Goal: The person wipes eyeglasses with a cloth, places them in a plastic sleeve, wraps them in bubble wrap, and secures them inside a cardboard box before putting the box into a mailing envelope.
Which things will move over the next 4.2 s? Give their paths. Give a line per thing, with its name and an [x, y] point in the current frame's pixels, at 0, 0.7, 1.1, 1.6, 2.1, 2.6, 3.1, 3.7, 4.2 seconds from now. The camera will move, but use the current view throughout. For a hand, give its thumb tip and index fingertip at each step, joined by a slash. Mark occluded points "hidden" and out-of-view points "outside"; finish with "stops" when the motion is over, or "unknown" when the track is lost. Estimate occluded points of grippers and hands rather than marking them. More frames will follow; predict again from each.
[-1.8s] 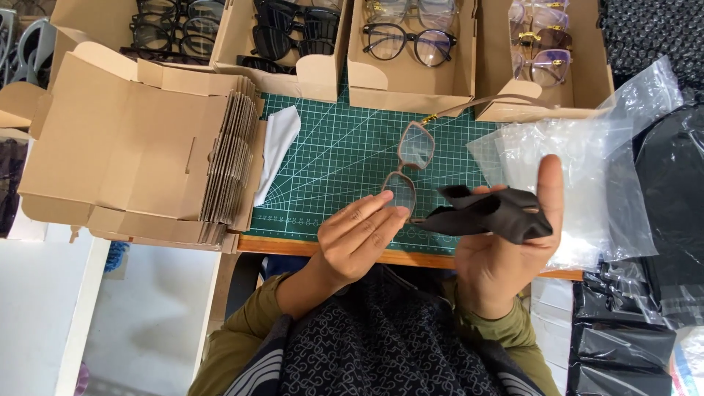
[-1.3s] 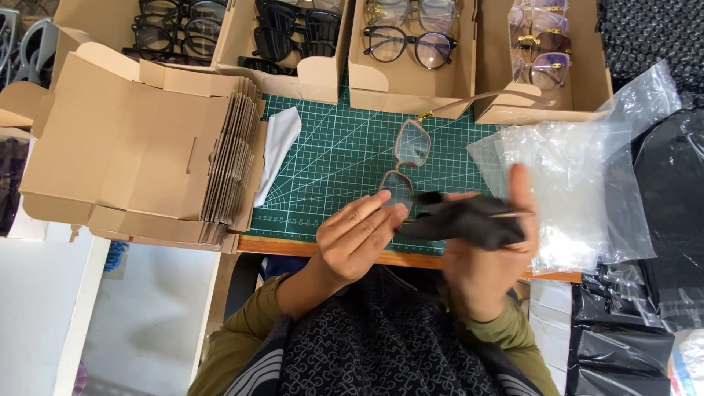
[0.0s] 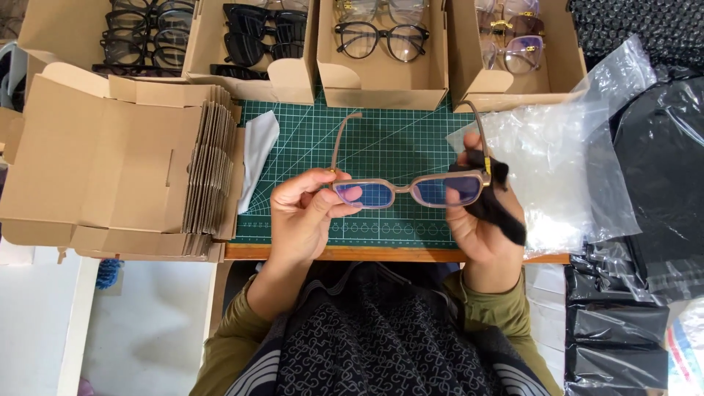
brown-framed eyeglasses: [405, 189] [396, 175] [405, 182] [403, 183] [409, 187] [411, 178] [408, 177] stops
black cleaning cloth: [492, 200] [458, 196] [456, 190] [453, 193] [446, 193] [443, 177] [428, 184] [424, 186] [440, 178]
left hand: [330, 192]/[332, 175] [323, 192]/[324, 175] [336, 195]/[340, 179] [335, 190]/[341, 173] [346, 194]/[347, 177] [348, 195]/[348, 178] [344, 191]/[344, 176] stops
right hand: [497, 164]/[467, 138] [423, 195]/[463, 151] [446, 174]/[536, 128] [470, 167]/[565, 137] [421, 173]/[532, 134] [462, 153]/[485, 116] [423, 172]/[469, 125] [421, 173]/[470, 126] [447, 161]/[491, 116]

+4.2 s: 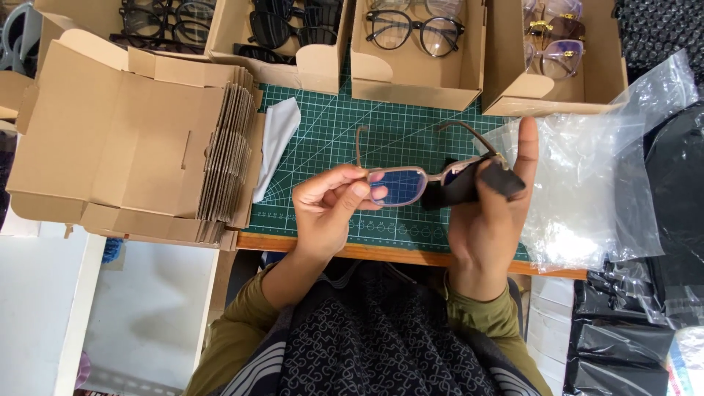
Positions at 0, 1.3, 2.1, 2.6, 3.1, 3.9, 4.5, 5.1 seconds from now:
black cleaning cloth: [470, 183] [394, 204] [389, 191] [398, 186] [404, 186] [408, 189] [407, 192] [419, 198]
right hand: [481, 166]/[529, 121] [382, 203]/[446, 143] [375, 193]/[428, 171] [383, 184]/[447, 158] [394, 173]/[459, 146] [390, 187]/[439, 146] [375, 211]/[401, 161] [422, 204]/[442, 161]

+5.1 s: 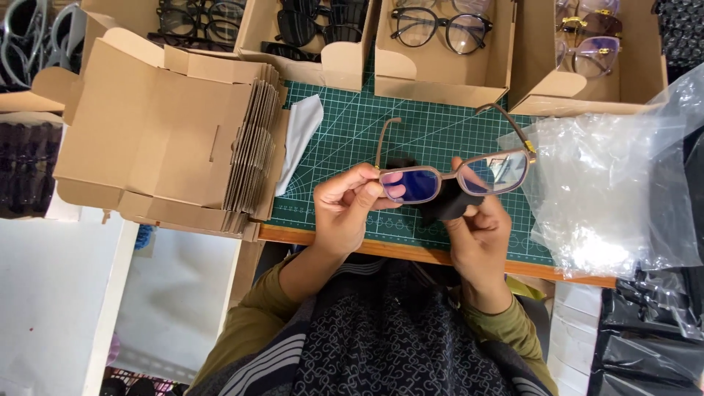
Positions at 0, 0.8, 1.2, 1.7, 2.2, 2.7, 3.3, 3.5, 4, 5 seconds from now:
brown-framed eyeglasses: [449, 176] [467, 197] [473, 205] [488, 212] [486, 203] [488, 193] [483, 195] [484, 200] [476, 197] [470, 185]
black cleaning cloth: [440, 198] [419, 204] [422, 208] [439, 225] [433, 216] [463, 206] [440, 209] [452, 211] [438, 213] [427, 210]
left hand: [377, 185]/[382, 174] [389, 192]/[392, 181] [399, 191]/[402, 181] [418, 198]/[422, 183] [406, 196]/[411, 181] [407, 197]/[416, 180] [402, 197]/[410, 183] [404, 202]/[413, 188] [400, 200]/[407, 186] [394, 189]/[397, 176]
right hand: [443, 204]/[465, 160] [441, 224]/[425, 218] [424, 218]/[417, 231] [432, 204]/[450, 221] [474, 197]/[482, 191] [509, 199]/[522, 166] [482, 203]/[486, 164] [508, 199]/[498, 163] [475, 204]/[471, 174] [413, 199]/[441, 172]

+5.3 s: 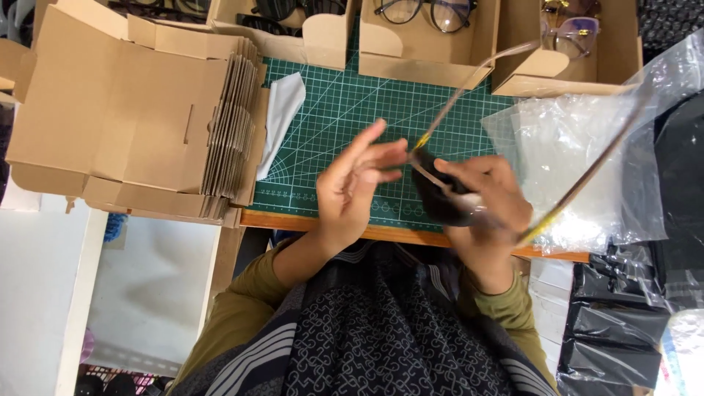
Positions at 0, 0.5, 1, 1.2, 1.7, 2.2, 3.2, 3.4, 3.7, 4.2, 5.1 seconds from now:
brown-framed eyeglasses: [468, 200] [416, 161] [430, 190] [429, 197] [418, 194] [389, 163] [378, 144] [379, 138] [397, 145] [472, 143] [475, 159]
black cleaning cloth: [440, 192] [452, 168] [488, 172] [510, 171] [514, 169] [450, 179] hidden hidden hidden [298, 151] [298, 151]
left hand: [377, 171]/[382, 125] [381, 167]/[390, 144] [402, 214]/[404, 179] [399, 214]/[400, 181] [381, 197]/[393, 179] [351, 205]/[372, 167] [310, 171]/[332, 140] [315, 159]/[326, 128] [333, 148]/[345, 121] [402, 149]/[409, 138] [420, 152]/[421, 140]
right hand: [437, 177]/[435, 164] [450, 153]/[436, 151] [489, 169]/[479, 152] [513, 162]/[495, 149] [519, 159]/[505, 141] [470, 191]/[447, 150] [351, 157]/[352, 158] [321, 176]/[320, 159] [500, 180]/[527, 166] [548, 165]/[542, 163] [521, 148]/[507, 149]

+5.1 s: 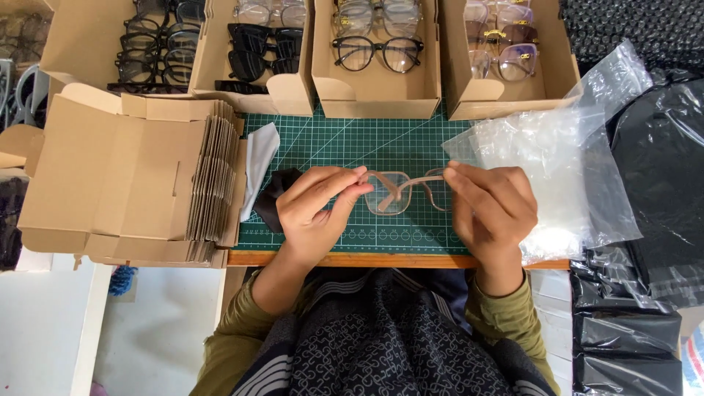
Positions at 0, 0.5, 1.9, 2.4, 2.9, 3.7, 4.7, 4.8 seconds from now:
brown-framed eyeglasses: [416, 184] [409, 181] hidden [483, 184] [490, 194] [459, 171] [414, 183] [417, 183]
small clear plastic sleeve: [608, 81] [608, 81] [608, 81] [624, 77] [620, 34] [352, 200] [363, 202] [366, 199]
left hand: [368, 183]/[362, 173] [370, 182]/[374, 169] [547, 141]/[556, 140] [600, 87]/[612, 82] [583, 28]/[587, 30] [382, 173]/[382, 156] [399, 196]/[402, 174] [399, 192]/[401, 176]
right hand: [456, 169]/[444, 172] [425, 179]/[423, 171] [492, 183]/[504, 187] [485, 181]/[495, 175] [486, 193]/[503, 183] [459, 184]/[462, 167] [439, 193]/[435, 176] [443, 193]/[439, 176]

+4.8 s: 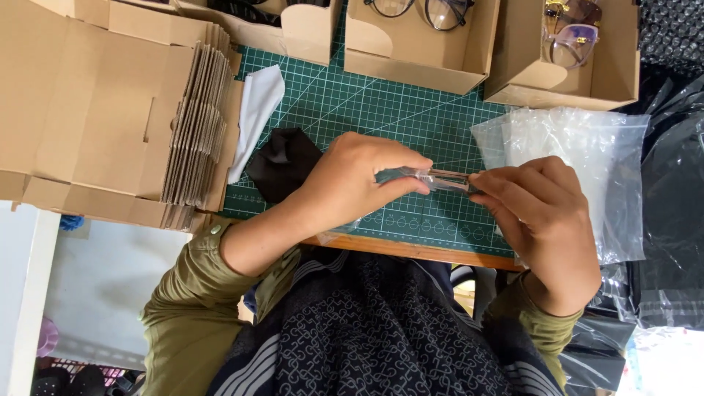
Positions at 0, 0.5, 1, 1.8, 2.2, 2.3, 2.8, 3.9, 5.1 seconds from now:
brown-framed eyeglasses: [445, 180] [466, 163] [437, 183] [420, 204] [427, 207] [436, 206] [547, 213] [558, 197] [571, 195]
small clear plastic sleeve: [387, 192] [384, 207] [402, 215] [419, 196] [438, 194] [450, 198] [580, 216] [621, 196] [606, 200]
black bubble wrap sheet: [674, 35] [674, 35] [674, 35] [674, 35] [674, 35] [674, 35] [674, 35] outside outside
left hand: [427, 190]/[433, 173] [422, 175]/[432, 153] [432, 188]/[441, 154] [429, 187]/[439, 163] [436, 185]/[445, 169] [444, 193]/[454, 169] [573, 216]/[552, 161] [632, 49]/[658, 16] outside
right hand: [474, 197]/[474, 178] [548, 180]/[583, 145] [492, 165]/[500, 152] [456, 183]/[476, 171] [470, 220]/[487, 185] [449, 223]/[471, 187] [533, 226]/[613, 182] [562, 203]/[592, 169] [579, 196]/[620, 168]

